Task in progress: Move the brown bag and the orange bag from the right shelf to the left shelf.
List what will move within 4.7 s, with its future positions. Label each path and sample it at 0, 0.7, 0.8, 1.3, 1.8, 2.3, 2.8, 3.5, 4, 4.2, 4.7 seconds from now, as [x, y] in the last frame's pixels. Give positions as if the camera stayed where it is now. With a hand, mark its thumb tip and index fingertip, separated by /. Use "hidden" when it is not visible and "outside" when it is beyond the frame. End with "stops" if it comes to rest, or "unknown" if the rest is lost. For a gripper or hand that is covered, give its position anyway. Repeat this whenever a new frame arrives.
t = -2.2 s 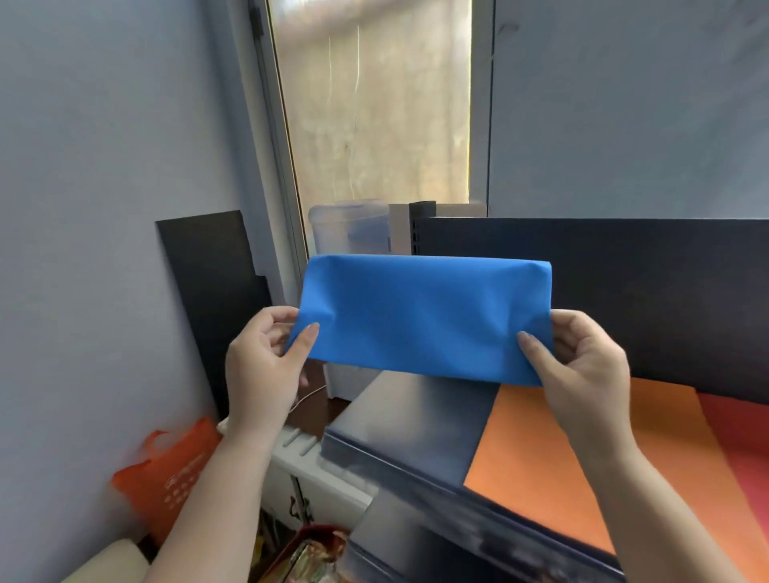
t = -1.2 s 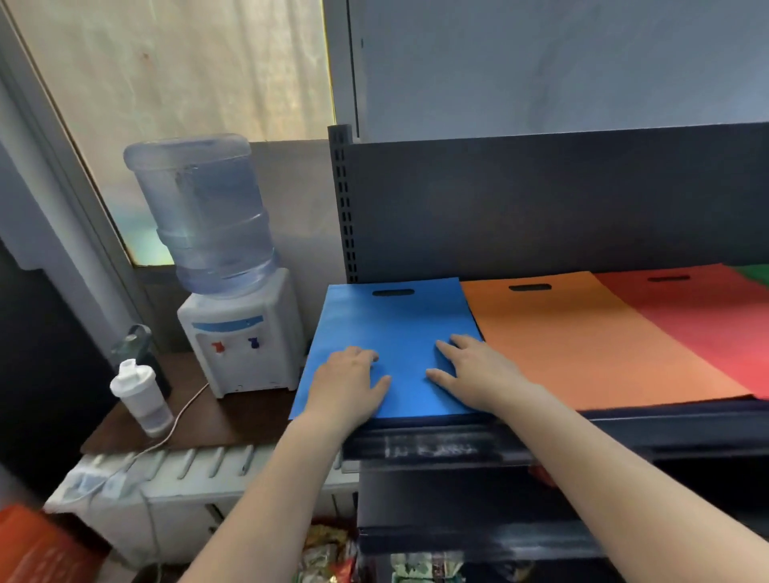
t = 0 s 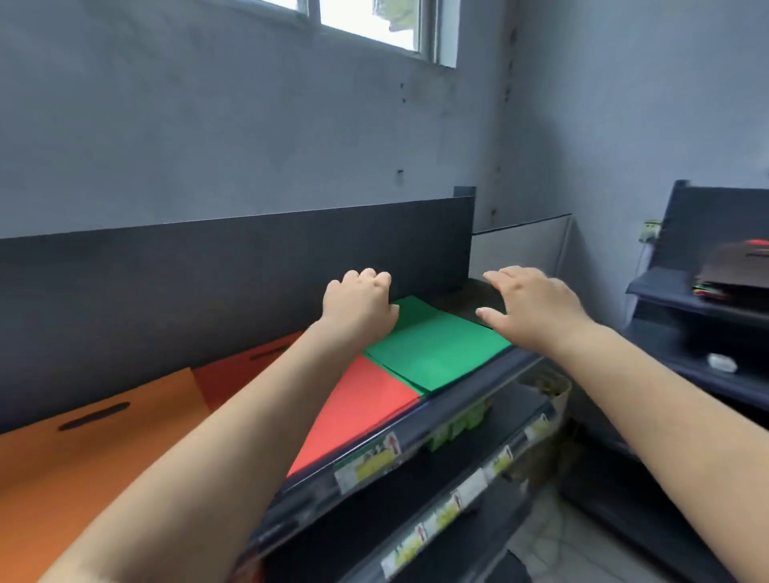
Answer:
brown non-woven bags: [738, 264] [738, 264] [738, 264] [738, 264] [738, 264] outside outside outside outside outside outside
left hand: [396, 299]/[383, 279] [607, 257]/[597, 244] [625, 254]/[614, 243] [699, 264]/[690, 253] [738, 288]/[732, 275] [751, 286]/[753, 273] outside [750, 289]/[758, 276] [751, 269]/[750, 273] [752, 267]/[752, 269] [766, 256]/outside
right hand: [475, 304]/[486, 272] [673, 270]/[690, 247] [690, 269]/[709, 244] [767, 272]/outside outside outside outside outside outside outside outside

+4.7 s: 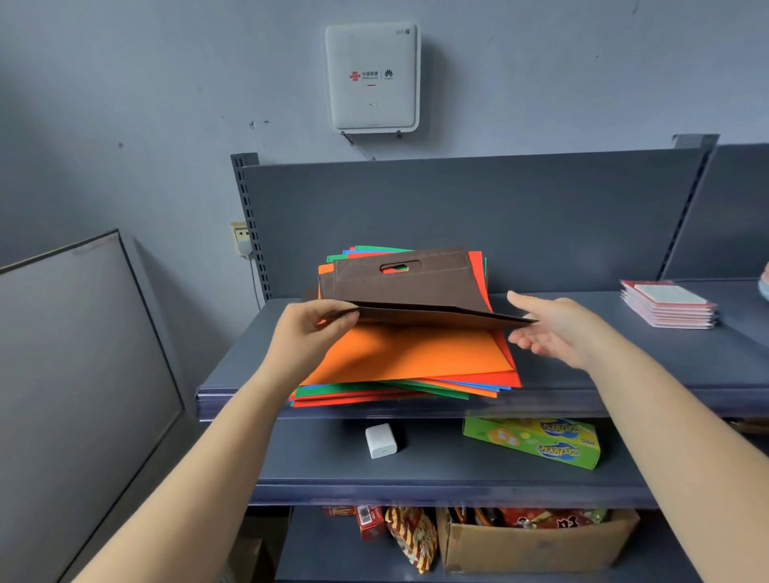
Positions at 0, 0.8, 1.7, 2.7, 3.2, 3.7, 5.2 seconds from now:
brown non-woven bags: [415, 291] [428, 312] [318, 300] hidden hidden hidden hidden
orange non-woven bag: [402, 349] [328, 325] [67, 380] hidden hidden hidden hidden
left hand: [353, 316]/[359, 306] [316, 348]/[303, 367] outside/[4, 400] unknown
right hand: [504, 297]/[515, 318] [525, 342]/[513, 326] [430, 386]/[431, 372] unknown

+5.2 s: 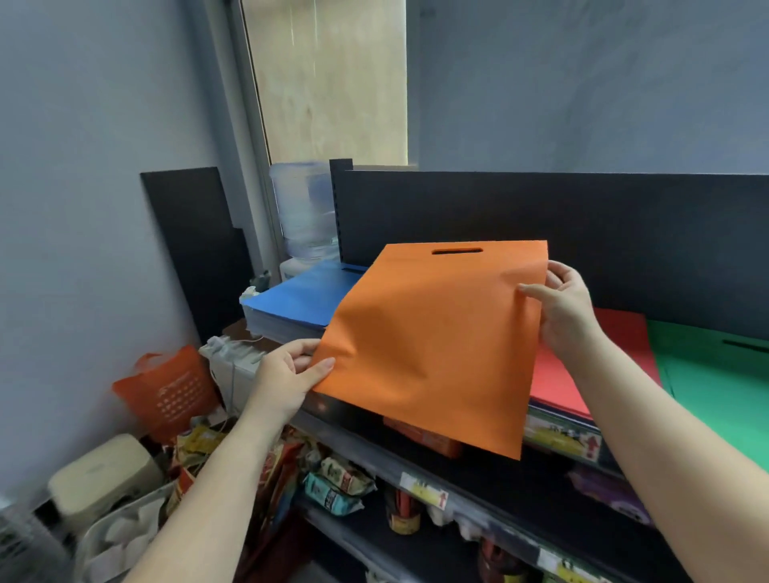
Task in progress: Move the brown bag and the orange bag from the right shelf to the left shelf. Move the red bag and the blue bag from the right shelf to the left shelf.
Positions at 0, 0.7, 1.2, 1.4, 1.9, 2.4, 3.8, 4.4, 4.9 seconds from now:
orange non-woven bag: [439, 337] [429, 318] stops
left hand: [332, 359]/[332, 344] [359, 316]/[357, 304] [380, 301]/[385, 287] [423, 291]/[433, 268] [637, 325]/[662, 296] outside unknown
right hand: [516, 290]/[537, 266] [481, 292]/[499, 281] [489, 299]/[505, 281] [505, 305]/[524, 291] outside unknown

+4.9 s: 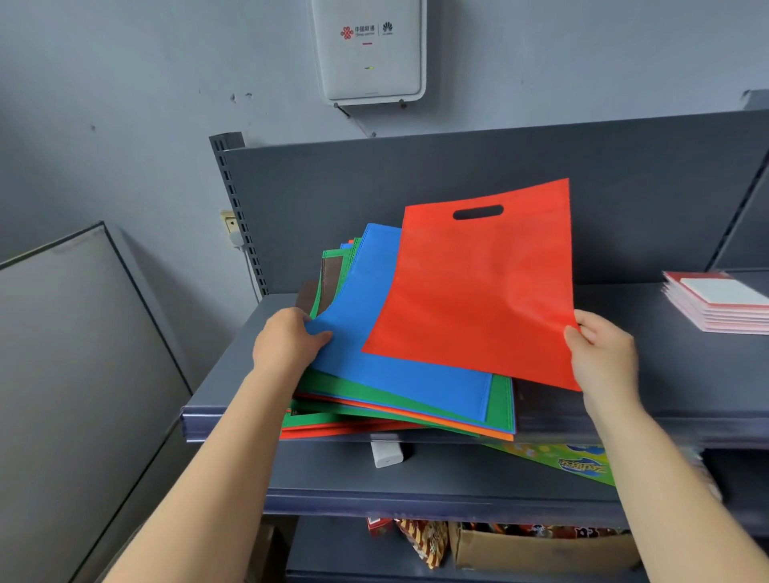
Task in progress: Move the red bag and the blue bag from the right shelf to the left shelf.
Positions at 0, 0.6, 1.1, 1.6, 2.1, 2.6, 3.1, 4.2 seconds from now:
red non-woven bag: [481, 286] [380, 306] outside hidden hidden hidden hidden hidden
blue non-woven bag: [373, 325] [222, 374] hidden hidden hidden hidden hidden hidden
left hand: [325, 331]/[307, 323] [153, 396]/[150, 396] unknown
right hand: [568, 330]/[553, 310] [493, 337]/[484, 316] [204, 513]/[170, 509] unknown

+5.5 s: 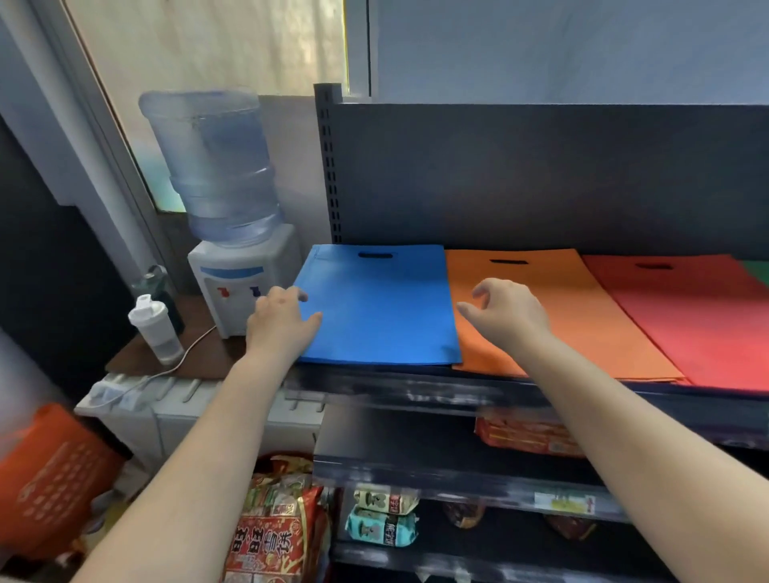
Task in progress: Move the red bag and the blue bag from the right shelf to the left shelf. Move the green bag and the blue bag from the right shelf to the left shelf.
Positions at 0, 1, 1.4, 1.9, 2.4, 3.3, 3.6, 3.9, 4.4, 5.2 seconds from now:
left hand: [317, 309]/[300, 294] outside outside outside unknown
right hand: [460, 296]/[474, 286] outside outside unknown

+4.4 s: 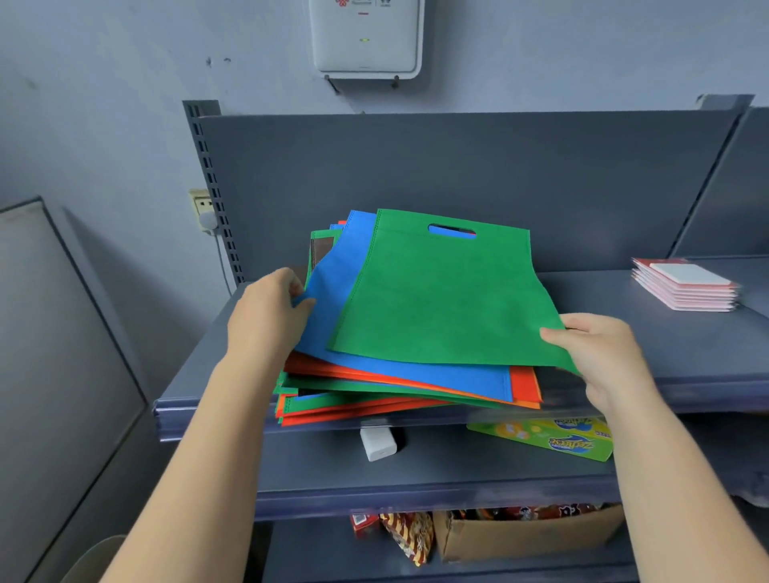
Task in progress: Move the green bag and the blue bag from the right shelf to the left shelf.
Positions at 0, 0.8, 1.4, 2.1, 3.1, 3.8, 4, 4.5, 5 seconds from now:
green non-woven bag: [447, 295] [352, 420] hidden hidden hidden hidden hidden hidden hidden
left hand: [309, 299]/[296, 298] outside unknown
right hand: [539, 332]/[535, 319] [549, 521]/[531, 469] unknown

